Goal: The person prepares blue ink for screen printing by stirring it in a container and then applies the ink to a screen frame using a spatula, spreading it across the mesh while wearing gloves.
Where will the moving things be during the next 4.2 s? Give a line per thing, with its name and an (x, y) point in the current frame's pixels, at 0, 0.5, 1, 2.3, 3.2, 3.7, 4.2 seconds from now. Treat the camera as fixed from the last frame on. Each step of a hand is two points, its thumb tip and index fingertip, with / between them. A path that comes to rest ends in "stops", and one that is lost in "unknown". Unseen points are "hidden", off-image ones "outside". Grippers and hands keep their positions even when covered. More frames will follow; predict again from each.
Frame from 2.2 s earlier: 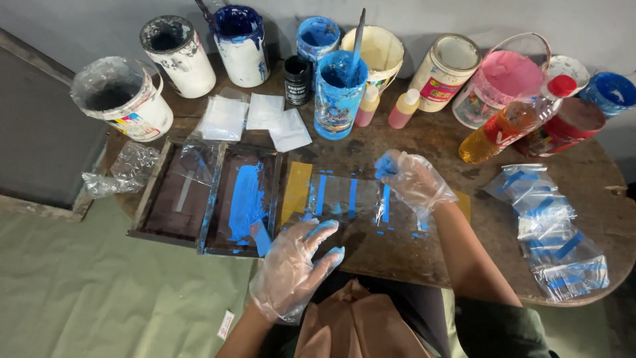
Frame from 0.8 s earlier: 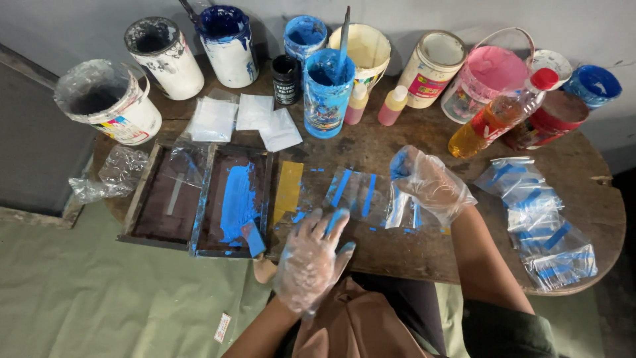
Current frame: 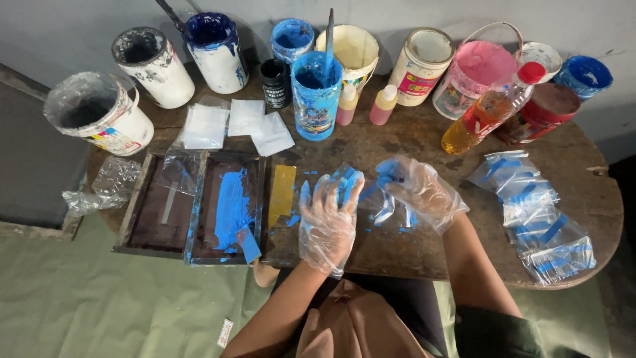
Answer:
clear plastic strip with blue printed stripes: (374, 195) (384, 193) (392, 197) (428, 202) (560, 203) (559, 216) (539, 231)
left hand: (348, 202)/(365, 176) (344, 196)/(353, 175) (349, 197)/(351, 178) (357, 234)/(351, 207) (363, 246)/(364, 223) (360, 247)/(360, 224) (357, 246)/(356, 224)
right hand: (377, 188)/(382, 176) (438, 180)/(400, 173) (395, 241)/(375, 225) (508, 214)/(501, 241) (631, 259)/(621, 264) (627, 265)/(622, 270) (560, 306)/(618, 310)

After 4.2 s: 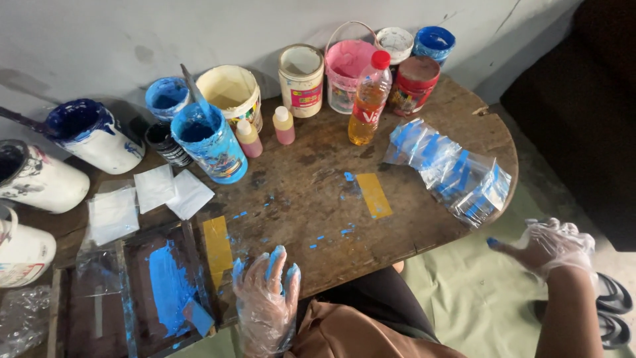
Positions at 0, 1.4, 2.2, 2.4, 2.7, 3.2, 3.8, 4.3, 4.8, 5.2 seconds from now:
plain clear plastic strip: (97, 271) (97, 271) (84, 293) (79, 295) (44, 271) outside (245, 235) (207, 243) (242, 217) (237, 221)
left hand: (295, 270)/(283, 251) (42, 266)/outside (77, 316)/(25, 286) (64, 307)/(22, 282) outside outside (207, 227)/(209, 158) (137, 183)/(165, 156) (166, 214)/(181, 191) (148, 216)/(151, 181)
right hand: (487, 240)/(530, 222) (378, 244)/(366, 236) (375, 239)/(367, 232) (376, 241)/(368, 234) (376, 240)/(368, 233) (370, 239)/(363, 231) (318, 222)/(279, 227) (296, 221)/(278, 210) (280, 227)/(275, 210) (272, 238)/(270, 219)

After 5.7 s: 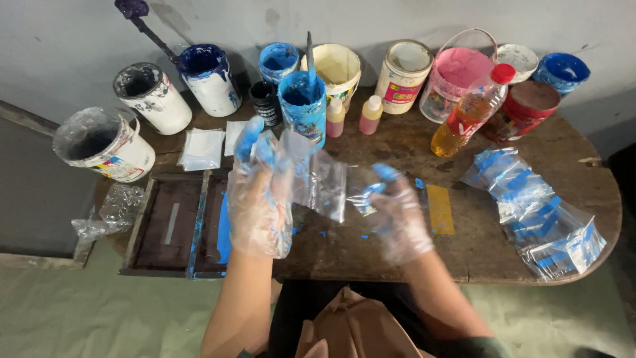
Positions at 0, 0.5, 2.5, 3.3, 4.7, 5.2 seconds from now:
plain clear plastic strip: (326, 185) (367, 150) (461, 183) (366, 205) (356, 208) (367, 208)
left hand: (268, 159)/(258, 128) (281, 178)/(275, 160) (368, 203)/(367, 183) (302, 199)/(295, 185) (286, 196)/(281, 173) (290, 180)/(306, 169)
right hand: (367, 198)/(376, 165) (430, 142)/(418, 100) unknown

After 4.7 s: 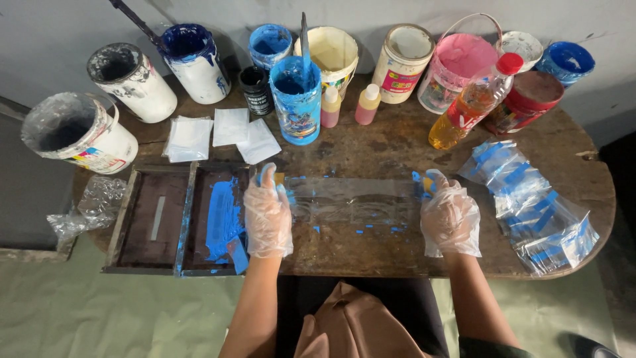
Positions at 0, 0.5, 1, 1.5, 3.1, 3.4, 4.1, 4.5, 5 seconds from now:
plain clear plastic strip: (350, 201) (363, 201) (356, 198) (352, 198) (355, 198) (356, 195) (348, 191) stops
wooden screen frame with blue ink and squeegee: (217, 218) (217, 218) (217, 218) (217, 218) (217, 218) (217, 218) (217, 218) (220, 219) (279, 227)
left hand: (277, 188)/(272, 164) (281, 172)/(298, 160) (289, 175)/(300, 166) (294, 179)/(302, 168) (276, 172)/(296, 163) (279, 182)/(278, 170) (194, 219)/(166, 205) (192, 225)/(182, 221) (249, 228)/(240, 223)
right hand: (427, 199)/(435, 178) (431, 197)/(439, 182) (421, 172)/(407, 156) (410, 168)/(402, 164) (439, 175)/(430, 167) (429, 183)/(442, 182) (445, 182)/(435, 179) (447, 182)/(441, 176) (449, 199)/(454, 191)

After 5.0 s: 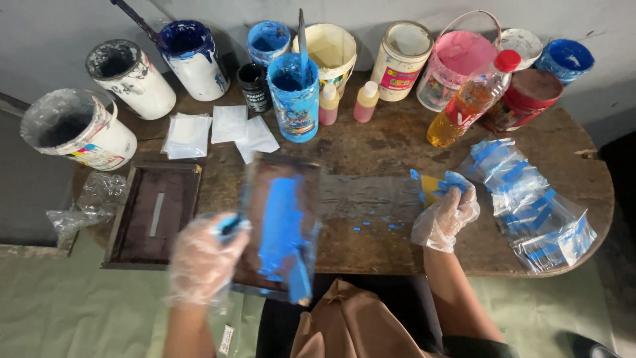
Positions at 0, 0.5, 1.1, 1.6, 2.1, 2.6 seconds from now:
wooden screen frame with blue ink and squeegee: (278, 225) (392, 190) (398, 188) (378, 184) (404, 196) (407, 196)
left hand: (248, 226)/(239, 220) (359, 185)/(347, 187) (372, 191)/(356, 185) (351, 183)/(335, 177) (382, 196)/(365, 191) (389, 198)/(367, 195)
right hand: (449, 198)/(455, 189) (465, 201)/(472, 192) (465, 191)/(479, 179) (507, 194)/(488, 190) (477, 185)/(468, 192) (462, 201)/(473, 192)

